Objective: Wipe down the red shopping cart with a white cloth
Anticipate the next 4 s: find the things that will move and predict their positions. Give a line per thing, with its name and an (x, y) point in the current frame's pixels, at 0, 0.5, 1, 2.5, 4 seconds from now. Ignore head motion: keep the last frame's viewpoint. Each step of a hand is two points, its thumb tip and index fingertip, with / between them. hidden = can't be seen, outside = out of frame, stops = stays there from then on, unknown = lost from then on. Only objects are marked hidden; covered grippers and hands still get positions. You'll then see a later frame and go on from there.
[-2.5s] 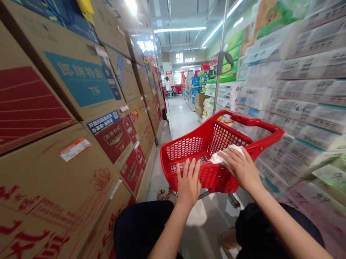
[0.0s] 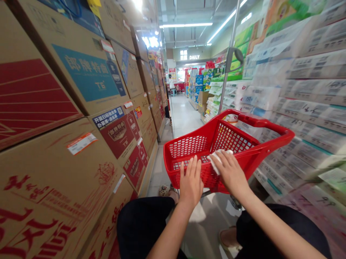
white cloth: (220, 159) (227, 156) (234, 154) (205, 164) (211, 161)
left hand: (201, 178)/(201, 161) (201, 179)/(201, 160) (191, 177)/(194, 161) (190, 178)/(188, 161) (190, 178)/(187, 160)
right hand: (220, 167)/(211, 156) (229, 165)/(220, 153) (238, 163)/(226, 150) (206, 171)/(198, 159) (218, 173)/(205, 158)

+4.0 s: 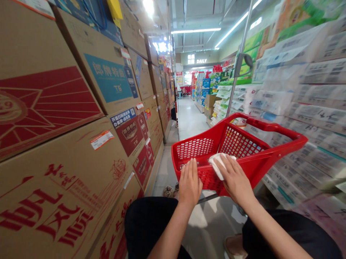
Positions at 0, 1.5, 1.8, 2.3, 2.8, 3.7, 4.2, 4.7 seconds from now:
white cloth: (221, 163) (202, 168) (198, 169) (205, 167) (200, 167) (193, 170) (219, 165) (205, 167)
left hand: (198, 179)/(196, 160) (187, 181)/(188, 162) (188, 180)/(189, 161) (189, 179)/(188, 160) (183, 180)/(182, 162) (183, 181)/(185, 164) (197, 179)/(200, 162) (190, 179)/(192, 161)
right hand: (227, 176)/(214, 160) (211, 179)/(198, 166) (202, 178)/(193, 165) (211, 178)/(199, 164) (206, 179)/(194, 165) (205, 181)/(191, 168) (229, 177)/(215, 162) (214, 179)/(201, 165)

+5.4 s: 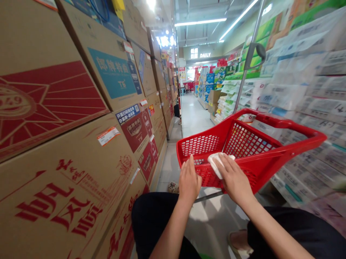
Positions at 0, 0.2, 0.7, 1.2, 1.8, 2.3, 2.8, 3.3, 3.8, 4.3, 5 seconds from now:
white cloth: (219, 163) (201, 165) (205, 165) (217, 164) (246, 156) (249, 157) (257, 155) (278, 150) (289, 146) (281, 149) (262, 154)
left hand: (195, 175)/(192, 156) (195, 175)/(191, 157) (198, 175)/(194, 157) (202, 177)/(201, 160) (216, 176)/(216, 160) (225, 176)/(226, 157) (236, 174)/(240, 155) (244, 174)/(244, 154) (248, 173)/(251, 155) (242, 172)/(248, 155) (233, 172)/(242, 155)
right hand: (225, 174)/(213, 159) (206, 178)/(194, 164) (211, 178)/(200, 164) (228, 178)/(214, 162) (250, 173)/(239, 154) (255, 174)/(243, 156) (270, 174)/(255, 154) (291, 170)/(275, 150) (296, 168)/(284, 145) (286, 169)/(274, 148) (278, 174)/(261, 154)

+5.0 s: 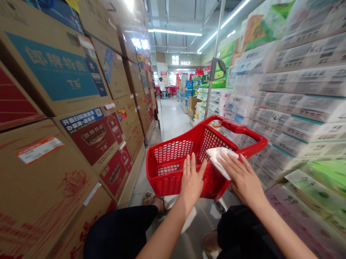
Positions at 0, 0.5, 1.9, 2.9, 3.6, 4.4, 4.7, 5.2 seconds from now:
white cloth: (221, 159) (221, 159) (207, 164) (199, 168) (207, 165) (189, 172) (188, 174) (186, 173)
left hand: (199, 178)/(205, 160) (196, 181)/(200, 162) (191, 185)/(191, 165) (184, 185)/(187, 166) (181, 184)/(185, 166) (178, 183)/(180, 166) (198, 184)/(191, 163) (199, 180)/(195, 163)
right hand: (233, 176)/(219, 159) (230, 175)/(219, 157) (219, 177)/(205, 162) (210, 182)/(197, 167) (211, 180)/(202, 163) (193, 184)/(184, 170) (192, 184)/(189, 164) (201, 178)/(199, 160)

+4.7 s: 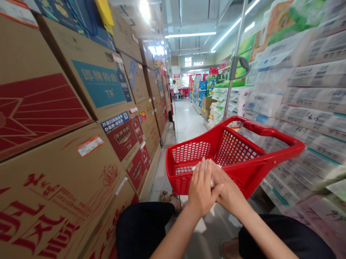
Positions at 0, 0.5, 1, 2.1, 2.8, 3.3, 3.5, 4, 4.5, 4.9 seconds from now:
white cloth: (208, 174) (205, 173) (185, 175) (194, 171) (193, 173) (187, 173) (195, 173) (181, 178) (197, 180) (205, 184)
left hand: (218, 184)/(211, 163) (218, 180)/(215, 163) (188, 181)/(192, 168) (201, 182)/(204, 168) (197, 183)/(201, 169) (193, 180)/(194, 166) (203, 178)/(204, 166) (184, 181)/(187, 171) (199, 188)/(199, 173) (207, 195)/(212, 179)
right hand: (212, 184)/(210, 164) (221, 179)/(220, 161) (213, 184)/(215, 163) (204, 186)/(205, 164) (206, 184)/(205, 163) (204, 185)/(204, 163) (208, 182)/(205, 163) (212, 179)/(208, 161) (220, 177)/(220, 158) (225, 183)/(222, 163)

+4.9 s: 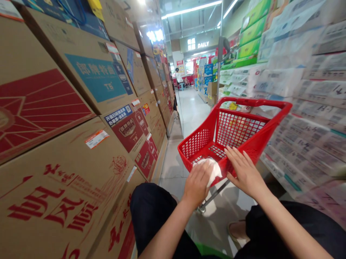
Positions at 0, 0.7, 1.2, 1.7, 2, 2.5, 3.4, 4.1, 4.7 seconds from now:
white cloth: (208, 170) (198, 165) (219, 169) (209, 164) (223, 169) (219, 169) (234, 176) (235, 180) (232, 182)
red shopping cart: (230, 142) (225, 143) (226, 140) (227, 141) (227, 141) (231, 141) (233, 143) (228, 144) (220, 147)
left hand: (210, 181)/(215, 166) (201, 176)/(206, 162) (221, 183)/(226, 167) (212, 174)/(217, 159) (224, 181)/(231, 167) (227, 181)/(229, 165) (236, 188)/(242, 173) (249, 204)/(237, 174) (227, 191)/(239, 185)
right hand: (229, 170)/(227, 150) (222, 178)/(221, 157) (230, 179)/(232, 158) (233, 179)/(233, 157) (241, 179)/(239, 159) (235, 182)/(242, 161) (251, 186)/(251, 170) (245, 186)/(250, 163) (251, 187)/(248, 166)

